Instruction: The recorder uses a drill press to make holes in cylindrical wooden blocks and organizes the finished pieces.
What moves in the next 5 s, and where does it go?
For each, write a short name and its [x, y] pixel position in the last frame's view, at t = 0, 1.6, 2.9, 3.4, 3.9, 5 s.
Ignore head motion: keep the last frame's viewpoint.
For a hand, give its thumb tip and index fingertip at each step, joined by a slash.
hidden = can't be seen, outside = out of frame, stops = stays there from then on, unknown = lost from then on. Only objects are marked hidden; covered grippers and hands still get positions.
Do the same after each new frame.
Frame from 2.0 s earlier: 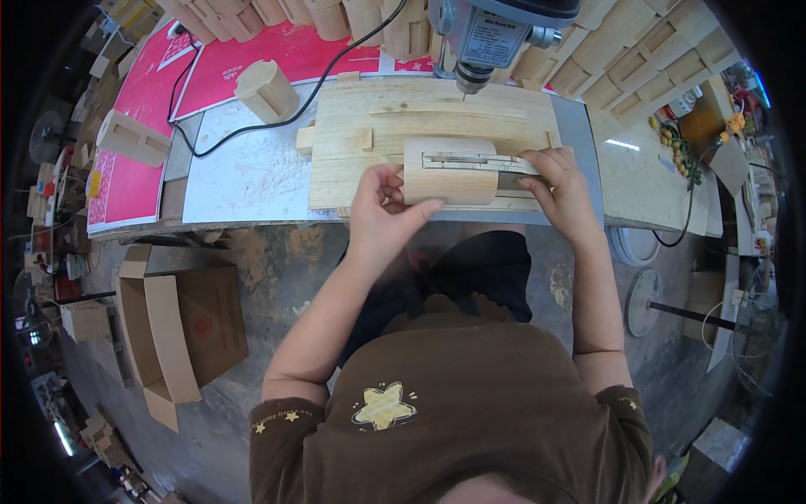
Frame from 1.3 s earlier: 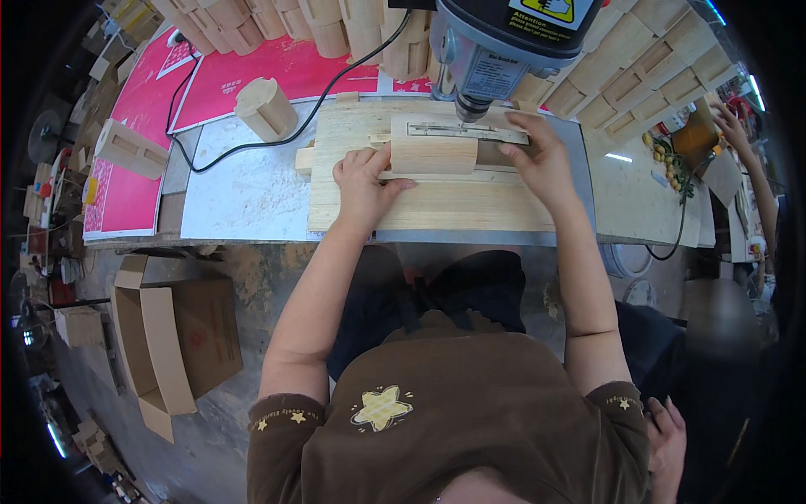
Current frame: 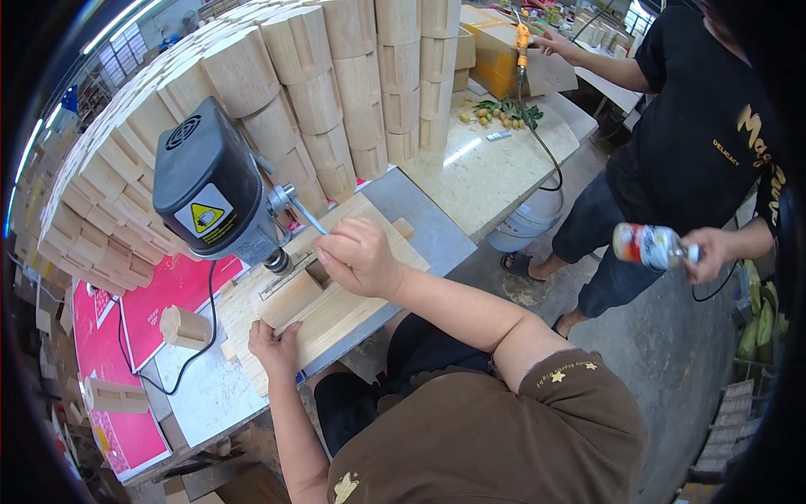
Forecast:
grooved cylindrical wooden block: [290, 300] [286, 295] [237, 374] [277, 348] [319, 307] [301, 282]
wooden drilling jig with guide strip: [317, 273] [341, 237] [338, 292] [339, 295] [351, 281] [338, 256]
drill press feed lever with red knob: [311, 219] [275, 225] [258, 154] stops
left hand: [295, 327]/[278, 316] [297, 316]/[284, 307] [226, 392]/[222, 384] [250, 348]/[263, 362] [328, 342]/[294, 329] [306, 322]/[278, 300]
right hand: [318, 249]/[320, 243] [262, 222]/[276, 217] [356, 268]/[343, 251] [357, 269]/[342, 254] [363, 271]/[349, 250] [255, 106]/[269, 108]

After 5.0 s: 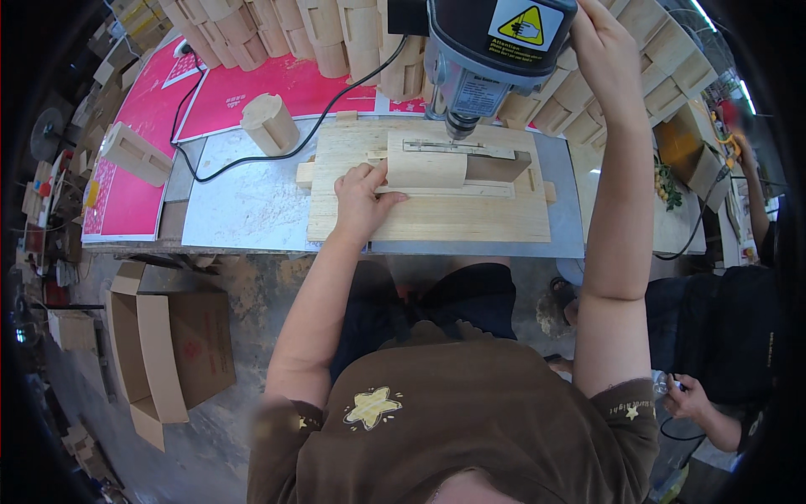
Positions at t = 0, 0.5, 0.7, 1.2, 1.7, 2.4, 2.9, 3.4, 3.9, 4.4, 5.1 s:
grooved cylindrical wooden block: [427, 163] [426, 162] [427, 161] [452, 164] [454, 164] [457, 165] [419, 210] [402, 242] [310, 264] [129, 268] [96, 133]
wooden drilling jig with guide strip: [480, 168] [479, 167] [479, 166] [503, 169] [504, 169] [508, 170] [475, 223] [460, 256] [413, 260] [352, 239] [345, 262]
drill press feed lever with red knob: [569, 38] [534, 122] [530, 122] [562, 37] [537, 121] [573, 26] hidden hidden hidden hidden hidden
left hand: [402, 200]/[392, 163] [400, 199]/[391, 162] [401, 198]/[393, 162] [429, 195]/[420, 162] [428, 198]/[421, 160] [430, 199]/[419, 163] [371, 229]/[355, 215] [372, 290]/[347, 248] [298, 300]/[269, 260] [119, 271]/[114, 266] [95, 130]/[83, 128]
right hand: [569, 1]/[563, 11] [524, 152]/[521, 147] [520, 154]/[518, 145] outside/[560, 8] [534, 153]/[529, 147] [558, 4]/[551, 16] [498, 221]/[497, 201] [493, 247]/[493, 230] [441, 246]/[437, 225] [369, 212]/[369, 211] [364, 239]/[365, 230]

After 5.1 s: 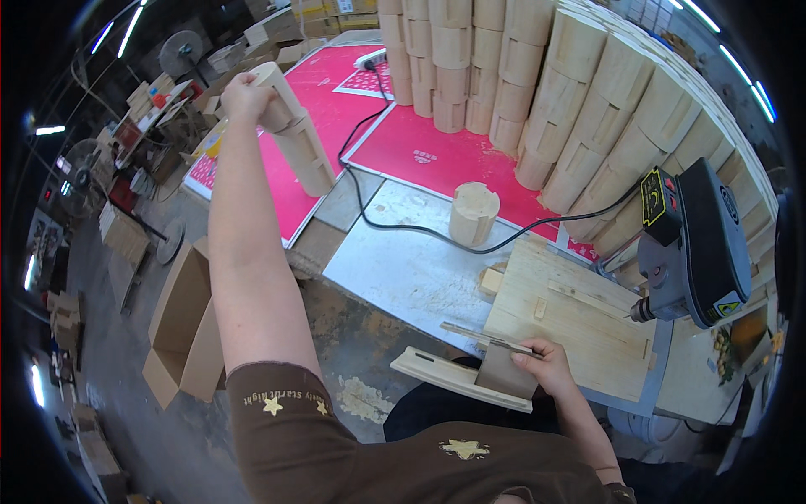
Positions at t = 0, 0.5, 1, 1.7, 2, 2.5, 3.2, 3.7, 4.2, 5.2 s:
grooved cylindrical wooden block: [474, 214] [474, 214] [474, 214] [444, 192] [442, 220] [537, 359] [533, 360] [554, 361] [579, 376] [583, 310]
wooden drilling jig with guide strip: [487, 368] [487, 371] [492, 367] [535, 396] [598, 389] [593, 373] [593, 373] [591, 370] [609, 385] [617, 328]
left hand: [272, 94]/[257, 81] [279, 94]/[268, 78] [432, 164]/[413, 119] [441, 193]/[422, 175] [415, 207]/[406, 177] [554, 352]/[550, 325] [558, 348]/[553, 333] [580, 321]/[569, 317] [552, 378]/[548, 353] [548, 330]/[558, 301]
right hand: [515, 357]/[515, 348] [513, 363]/[513, 354] [510, 357]/[513, 348] [557, 398]/[564, 379] [616, 408]/[625, 392] [622, 379]/[628, 364] [624, 376]/[628, 361] [619, 374]/[621, 358] [620, 381]/[636, 368] [738, 274]/[742, 258]

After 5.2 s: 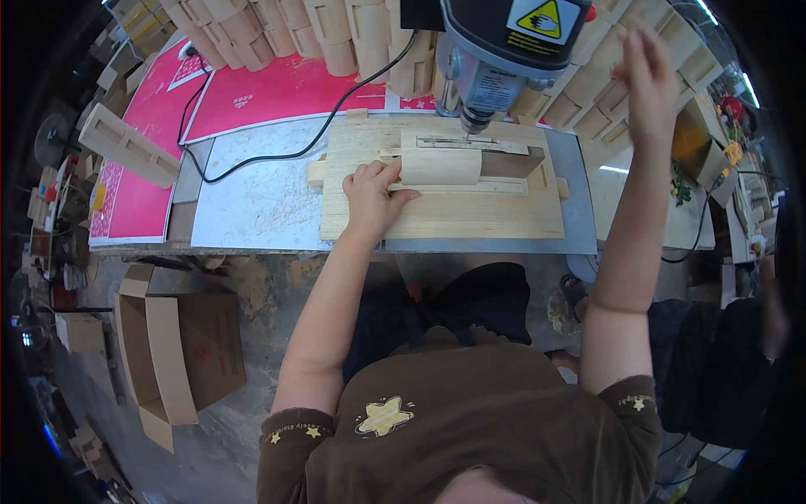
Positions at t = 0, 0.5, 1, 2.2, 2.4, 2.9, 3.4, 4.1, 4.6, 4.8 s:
grooved cylindrical wooden block: [441, 160] [439, 161] [441, 160] [466, 159] [486, 160] [484, 152] [479, 155] [383, 220] [448, 215] [454, 211]
wooden drilling jig with guide strip: [495, 165] [494, 166] [493, 164] [509, 161] [534, 166] [535, 163] [531, 167] [482, 219] [501, 214] [506, 210]
drill press feed lever with red knob: [583, 25] [572, 95] [549, 117] [542, 107] [559, 122] [597, 18] hidden hidden hidden hidden
left hand: [412, 197]/[406, 162] [412, 196]/[407, 163] [414, 195]/[409, 164] [434, 194]/[425, 172] [452, 193]/[444, 171] [458, 188]/[448, 155] [457, 184]/[444, 162] [349, 204]/[346, 223] [427, 221]/[402, 210] [444, 242]/[414, 205]
right hand: [612, 42]/[611, 28] [581, 85]/[584, 87] [537, 146]/[533, 142] [531, 148]/[525, 150] [551, 153]/[545, 156] [584, 4]/[576, 2] [545, 162]/[545, 142] [525, 211]/[524, 196] [519, 214]/[519, 197] [523, 209]/[526, 187]

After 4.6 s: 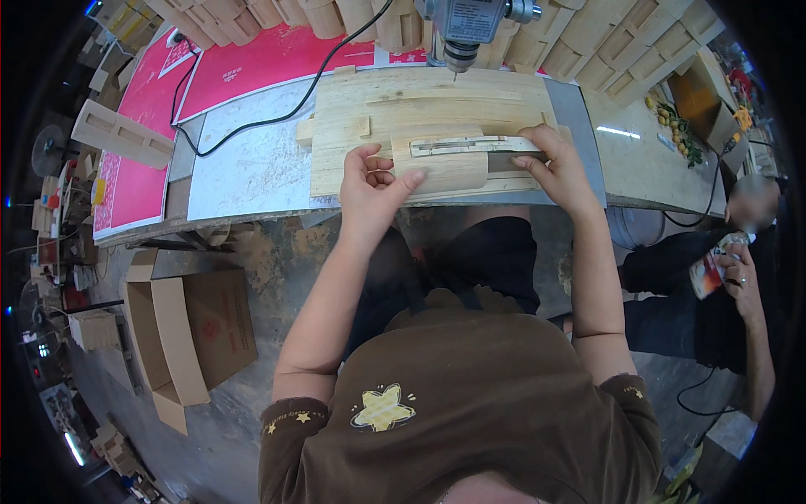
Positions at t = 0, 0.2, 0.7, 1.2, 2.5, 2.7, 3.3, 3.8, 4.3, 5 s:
grooved cylindrical wooden block: [440, 164] [446, 159] [443, 106] [433, 109] [448, 120] [442, 115] [428, 111] [432, 114] [426, 113] [360, 134]
wooden drilling jig with guide strip: [499, 161] [503, 156] [498, 111] [490, 113] [507, 119] [502, 116] [460, 135] [477, 133] [477, 113] [464, 130]
drill press feed lever with red knob: hidden hidden hidden hidden outside outside [524, 51] outside outside outside
left hand: [416, 170]/[391, 162] [438, 192]/[402, 155] [426, 151]/[402, 114] [409, 149]/[394, 112] [422, 151]/[413, 122] [423, 147]/[414, 121] [420, 146]/[411, 126] [418, 144]/[409, 126] [413, 143]/[402, 128] [347, 160]/[336, 144]
right hand: [518, 161]/[517, 142] [522, 156]/[524, 132] [513, 111]/[519, 87] outside outside outside [525, 90]/[524, 84] outside/[552, 13] outside [484, 118]/[487, 101]

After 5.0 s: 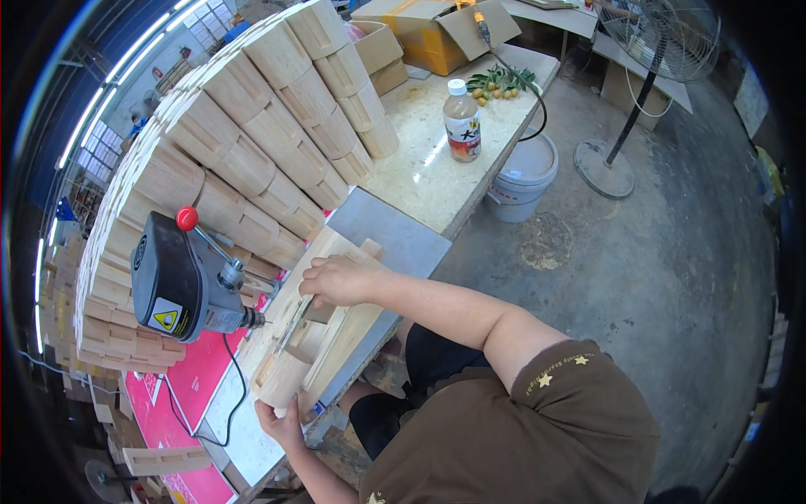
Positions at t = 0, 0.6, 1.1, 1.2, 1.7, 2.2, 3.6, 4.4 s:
grooved cylindrical wooden block: [282, 375] [273, 433] [299, 410] [301, 406] [298, 409] [292, 406] [314, 337] [298, 322]
wooden drilling jig with guide strip: [316, 326] [321, 355] [322, 352] [324, 349] [321, 351] [329, 344] [334, 309] [321, 292]
left hand: [290, 395]/[276, 393] [250, 451]/[254, 440] [269, 419]/[279, 418] [269, 413]/[281, 415] [270, 417]/[280, 416] [268, 418]/[285, 422] [333, 371]/[300, 364] [314, 358]/[283, 344]
right hand: [318, 306]/[309, 295] [330, 332]/[320, 318] [333, 333]/[317, 320] [334, 332]/[317, 318] [336, 330]/[319, 317] [340, 319]/[320, 307] [338, 302]/[320, 287] [287, 264]/[273, 237]

